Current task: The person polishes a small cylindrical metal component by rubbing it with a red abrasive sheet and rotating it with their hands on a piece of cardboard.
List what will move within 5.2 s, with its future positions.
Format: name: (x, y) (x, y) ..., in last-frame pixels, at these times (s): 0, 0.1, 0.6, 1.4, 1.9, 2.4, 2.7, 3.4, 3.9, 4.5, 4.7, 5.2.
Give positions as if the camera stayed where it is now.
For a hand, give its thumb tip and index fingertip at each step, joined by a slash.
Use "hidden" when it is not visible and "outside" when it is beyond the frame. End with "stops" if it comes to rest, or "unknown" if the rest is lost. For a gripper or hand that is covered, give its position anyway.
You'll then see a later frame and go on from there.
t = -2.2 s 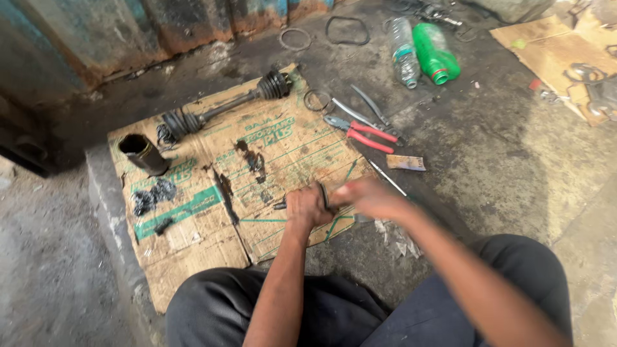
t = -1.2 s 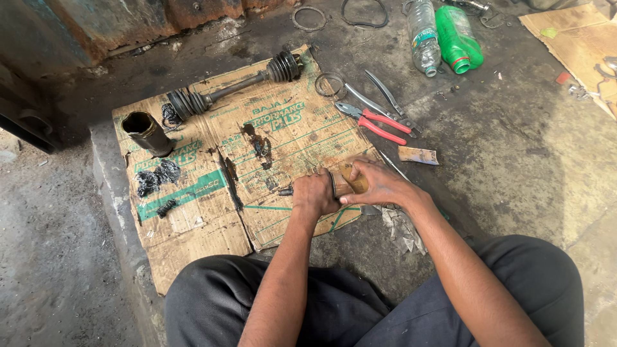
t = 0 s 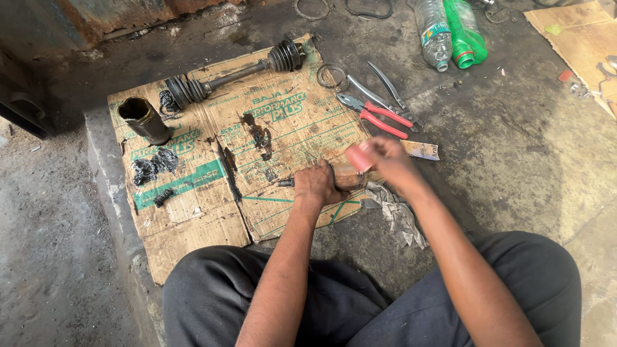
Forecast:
red abrasive sheet: (360, 158) (371, 148) (358, 156) (355, 165) (358, 159) (347, 173) (359, 156) (344, 167) (339, 167) (341, 161) stops
left hand: (349, 202)/(319, 171) (349, 202)/(319, 171) (352, 202)/(320, 174) (348, 198)/(320, 174) (345, 191)/(319, 173) (343, 184)/(322, 178) (345, 179)/(322, 177) (342, 173)/(317, 171) (343, 172)/(319, 172) (339, 173)/(317, 169) (340, 173)/(317, 168) (335, 174)/(320, 170)
right hand: (362, 148)/(360, 151) (378, 135)/(369, 140) (351, 163)/(356, 147) (360, 175)/(345, 170) (346, 165)/(355, 157) (347, 170)/(347, 164) (352, 160)/(351, 159) (344, 165)/(341, 159) (341, 160)/(339, 159) (343, 159)/(344, 153) (346, 162)/(340, 158) (347, 157)/(346, 154)

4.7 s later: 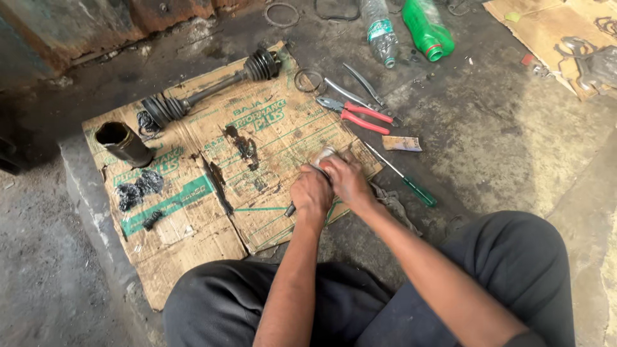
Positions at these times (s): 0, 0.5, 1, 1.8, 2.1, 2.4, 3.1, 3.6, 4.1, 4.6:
red abrasive sheet: (328, 169) (330, 165) (330, 163) (334, 162) (334, 160) (329, 170) (333, 153) (333, 157) (331, 163) (333, 155)

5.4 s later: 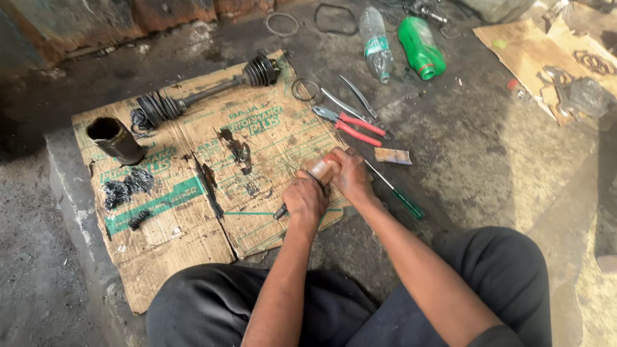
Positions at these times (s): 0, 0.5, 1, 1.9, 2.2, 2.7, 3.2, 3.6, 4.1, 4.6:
red abrasive sheet: (332, 159) (327, 171) (332, 167) (319, 173) (318, 172) (317, 171) (332, 173) (335, 170) (330, 174) (326, 174)
right hand: (330, 164)/(327, 160) (323, 169)/(326, 169) (330, 168)/(329, 162) (324, 170)/(322, 164) (319, 172)/(312, 163) (320, 174)/(313, 168) (331, 169)/(330, 166) (333, 171)/(329, 170) (328, 172)/(328, 171) (326, 172)/(327, 173)

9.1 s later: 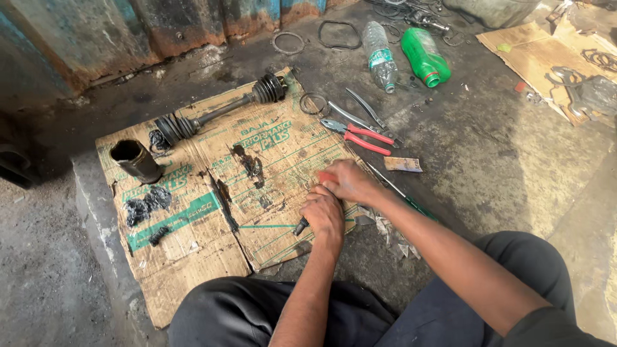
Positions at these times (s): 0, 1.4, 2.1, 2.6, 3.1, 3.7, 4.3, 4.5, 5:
red abrasive sheet: (327, 177) (332, 163) (342, 178) (331, 186) (342, 173) (332, 174) (340, 163) (336, 179) (332, 183)
right hand: (326, 181)/(328, 175) (332, 176)/(326, 167) (337, 182)/(339, 176) (333, 184)/(331, 178) (337, 175)/(335, 170) (328, 182)/(323, 159) (334, 176)/(330, 156) (334, 179)/(332, 166) (331, 181)/(328, 166)

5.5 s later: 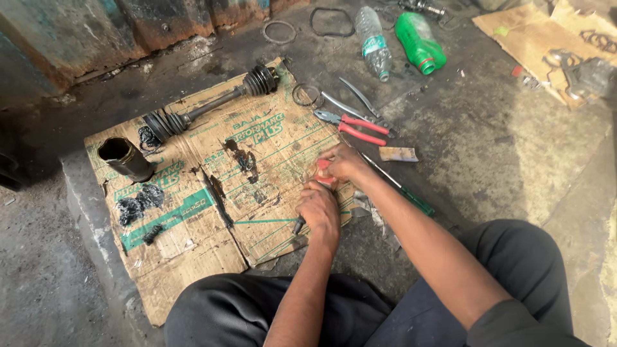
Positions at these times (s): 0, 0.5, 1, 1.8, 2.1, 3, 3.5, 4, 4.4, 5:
red abrasive sheet: (325, 171) (331, 174) (328, 175) (340, 161) (342, 162) (340, 169) (342, 163) (342, 159) (329, 172) (327, 170)
right hand: (328, 169)/(328, 153) (329, 175)/(329, 162) (325, 177)/(326, 163) (330, 167)/(330, 162) (335, 163)/(338, 157) (327, 172)/(328, 167) (331, 174)/(330, 160) (332, 166)/(333, 161) (325, 174)/(327, 156) (326, 174)/(319, 156)

